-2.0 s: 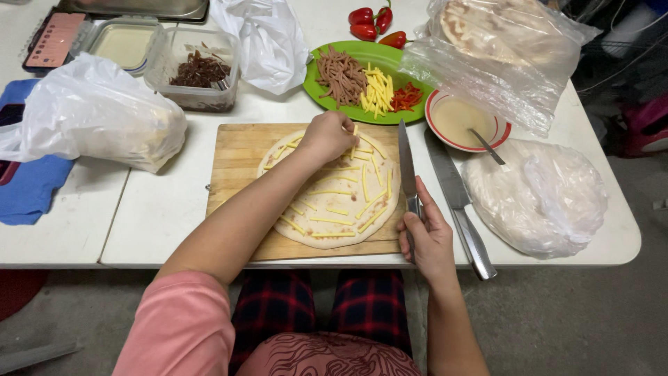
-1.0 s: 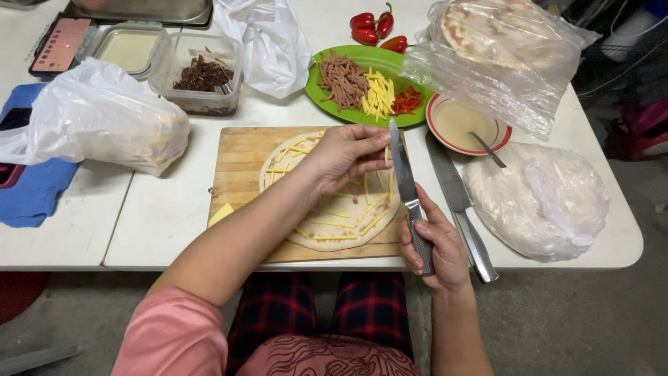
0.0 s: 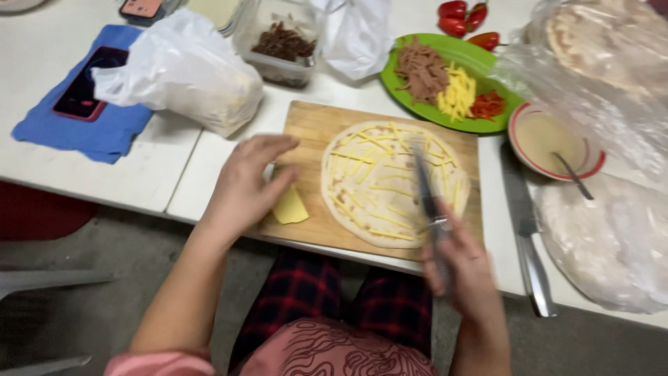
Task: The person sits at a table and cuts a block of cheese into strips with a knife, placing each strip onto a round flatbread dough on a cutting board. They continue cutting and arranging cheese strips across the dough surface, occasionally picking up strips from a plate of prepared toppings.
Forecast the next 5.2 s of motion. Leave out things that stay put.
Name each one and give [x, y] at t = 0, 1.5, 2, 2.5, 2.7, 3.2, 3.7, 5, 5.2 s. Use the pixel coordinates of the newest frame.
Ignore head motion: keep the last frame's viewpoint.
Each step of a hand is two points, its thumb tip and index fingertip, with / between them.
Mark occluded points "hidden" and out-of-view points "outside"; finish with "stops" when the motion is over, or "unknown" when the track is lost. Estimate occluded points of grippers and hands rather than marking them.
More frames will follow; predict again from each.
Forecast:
small steel knife with textured handle: [433, 214] [335, 233] [369, 232] [410, 233] [420, 227] [407, 219] [413, 216] [498, 212] [496, 212]
thin yellow cheese strip: hidden [320, 206] [347, 195] [373, 184] [383, 180] [388, 175] [396, 174] [436, 161] [445, 169]
left hand: [299, 173]/[299, 147] [320, 235]/[307, 201] [318, 213]/[303, 171] [376, 178]/[388, 171] [376, 172]/[387, 166] [383, 168]/[394, 153] [391, 168]/[403, 154] [438, 172]/[437, 164] [442, 176]/[444, 166]
right hand: [439, 242]/[439, 203] [344, 285]/[339, 230] [377, 257]/[373, 217] [422, 258]/[416, 221] [426, 256]/[427, 218] [409, 251]/[412, 211] [412, 251]/[414, 209] [501, 232]/[506, 196] [501, 234]/[506, 198]

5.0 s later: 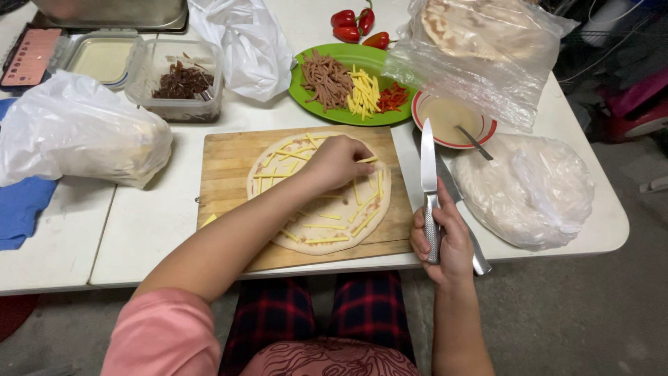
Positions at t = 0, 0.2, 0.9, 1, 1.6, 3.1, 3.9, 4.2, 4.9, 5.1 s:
small steel knife with textured handle: [430, 192] [428, 193] [371, 205] [368, 206] [369, 204] [422, 212] [411, 218] [447, 217] [412, 224] [330, 250]
flat block of yellow cheese: [209, 220] [209, 220] [209, 220] [209, 220] [209, 220] [209, 220] [209, 220] [209, 220] [209, 220] [210, 236]
thin yellow cheese strip: [366, 160] [377, 165] [347, 164] [349, 165] [348, 162] [363, 196] stops
left hand: [370, 169]/[368, 163] [375, 172]/[376, 163] [341, 153]/[354, 140] [343, 155]/[355, 140] [348, 152]/[359, 138] [382, 172]/[392, 158] [366, 166]/[374, 163] [360, 200]/[364, 196] [241, 216]/[242, 196] [240, 249]/[220, 220]
right hand: [436, 210]/[433, 176] [437, 212]/[434, 178] [375, 234]/[380, 196] [372, 233]/[375, 196] [374, 231]/[372, 191] [426, 239]/[430, 199] [425, 243]/[418, 204] [456, 243]/[451, 202] [419, 250]/[413, 214] [351, 272]/[338, 236]

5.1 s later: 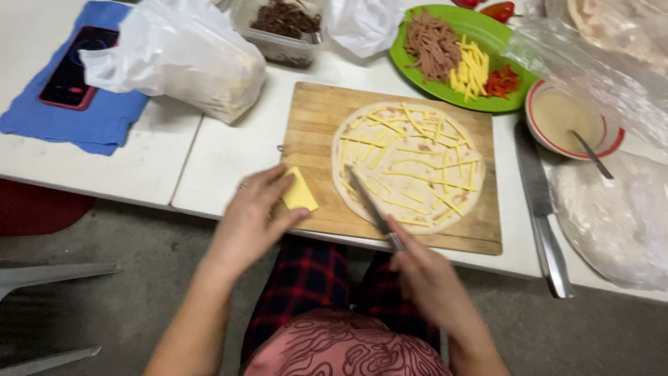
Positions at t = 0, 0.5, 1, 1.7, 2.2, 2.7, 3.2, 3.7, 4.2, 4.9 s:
small steel knife with textured handle: [388, 230] [345, 226] [348, 228] [348, 229] [381, 223] [402, 227] [414, 216] [416, 216] [417, 207] [416, 192]
thin yellow cheese strip: hidden hidden hidden hidden hidden hidden [393, 167] [393, 172] [398, 170] [375, 141]
left hand: [303, 208]/[289, 174] [327, 219]/[311, 183] [333, 223]/[316, 189] [327, 217]/[312, 182] [328, 167]/[345, 154] [364, 163]/[373, 160] [376, 162]/[390, 151] [388, 164]/[398, 149] [389, 162]/[400, 146] [382, 127]/[389, 122]
right hand: [406, 257]/[399, 218] [354, 266]/[350, 217] [359, 277]/[354, 219] [357, 250]/[348, 207] [396, 248]/[386, 210] [415, 249]/[408, 212] [419, 245]/[420, 205] [420, 244]/[419, 205] [420, 238]/[418, 200] [435, 217]/[419, 173]

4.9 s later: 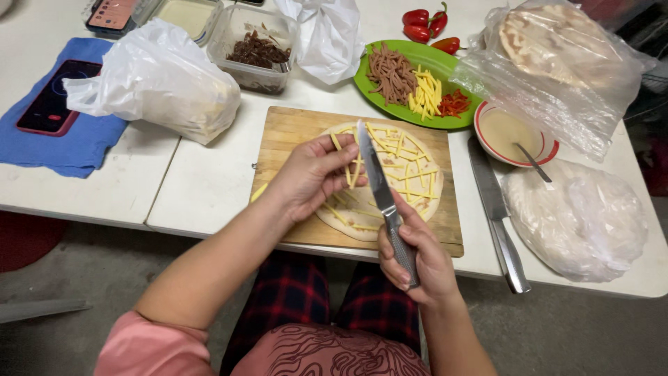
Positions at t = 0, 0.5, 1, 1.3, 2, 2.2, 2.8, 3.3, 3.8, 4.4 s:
small steel knife with textured handle: [387, 207] [425, 209] [435, 211] [439, 213] [432, 222] [367, 247] [323, 242] [328, 243] [361, 241] [393, 240]
flat block of yellow cheese: [259, 193] [259, 193] [259, 193] [259, 193] [262, 202] [262, 204] [277, 210] [281, 212] [267, 207] [267, 207]
thin yellow cheese strip: [341, 159] [330, 157] [342, 157] [342, 177] [342, 198] stops
thin yellow cheese strip: hidden hidden hidden hidden hidden hidden hidden [309, 216] [334, 208] [363, 199]
left hand: [352, 149]/[359, 144] [331, 170]/[331, 159] [345, 172]/[340, 170] [345, 188]/[341, 188] [326, 189]/[322, 172] [285, 218]/[272, 189] [305, 237]/[294, 207] [310, 240]/[297, 211] [294, 220]/[281, 184] [355, 187]/[361, 184]
right hand: [405, 229]/[389, 190] [440, 231]/[426, 193] [449, 233]/[437, 194] [452, 235]/[442, 198] [440, 248]/[431, 209] [380, 267]/[370, 232] [334, 284]/[330, 234] [337, 290]/[332, 236] [369, 264]/[363, 225] [405, 264]/[399, 227]

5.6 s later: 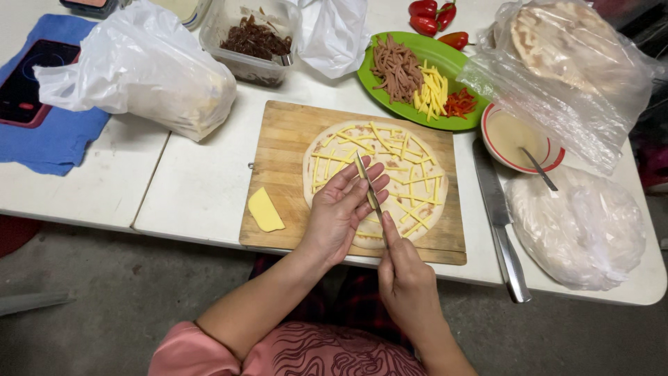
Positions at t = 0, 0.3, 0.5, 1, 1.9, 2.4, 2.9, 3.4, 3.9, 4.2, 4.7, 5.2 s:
small steel knife with textured handle: [383, 222] [385, 216] [386, 228] [397, 229] [461, 225] [399, 217] [396, 210] [396, 209] [408, 206] [437, 210] [445, 213] [431, 207]
thin yellow cheese strip: [365, 182] [365, 177] [346, 183] [341, 178] [355, 122] [377, 160] [383, 162] [384, 162] [387, 162] [384, 145] hidden hidden
thin yellow cheese strip: hidden [372, 177] [368, 179] [357, 184] [365, 154] hidden hidden hidden hidden hidden hidden hidden
left hand: [363, 179]/[369, 160] [358, 175]/[365, 158] [342, 178]/[352, 165] [356, 172]/[360, 168] [361, 127]/[361, 130] [375, 155]/[382, 135] [379, 157]/[383, 140] [380, 157]/[388, 139] [384, 154]/[391, 145] [383, 147]/[388, 146] [400, 150]/[391, 149] [418, 141]/[433, 135]
right hand: [388, 254]/[385, 214] [390, 247]/[388, 209] [391, 249]/[395, 209] [411, 251]/[402, 213] [469, 254]/[466, 211] [400, 244]/[409, 206] [396, 235]/[405, 197] [397, 235]/[404, 197] [406, 232]/[413, 195] [436, 232]/[449, 198] [442, 240]/[456, 205] [441, 237]/[440, 192]

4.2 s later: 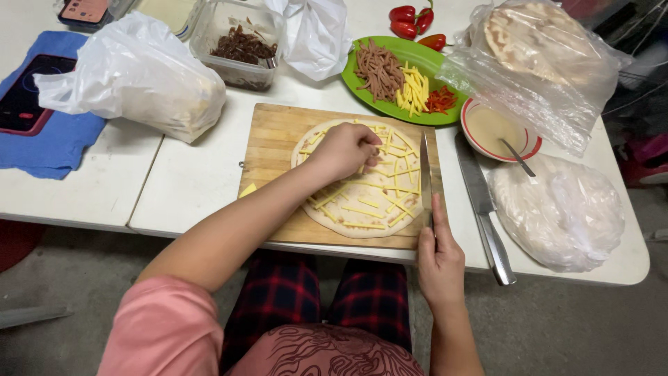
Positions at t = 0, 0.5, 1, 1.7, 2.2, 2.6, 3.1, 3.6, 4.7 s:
small steel knife with textured handle: [427, 207] [435, 210] [420, 203] [429, 208] [453, 209] [461, 212] [457, 213] [375, 233] [316, 228]
flat block of yellow cheese: [247, 192] [247, 192] [247, 192] [247, 192] [247, 192] [247, 192] [247, 192] [247, 192] [261, 199]
left hand: [373, 149]/[377, 148] [390, 152]/[380, 151] [402, 140]/[417, 134] [354, 165]/[355, 159] [354, 160]/[365, 154] [364, 183]/[359, 183] [371, 186]/[376, 188] [276, 203]/[266, 168] [292, 223]/[272, 199]
right hand: [426, 229]/[437, 195] [433, 236]/[445, 202] [430, 232]/[428, 189] [439, 232]/[436, 194] [460, 234]/[458, 196] [467, 237]/[468, 200] [463, 238]/[463, 199] [390, 260]/[383, 219] [330, 257]/[317, 216]

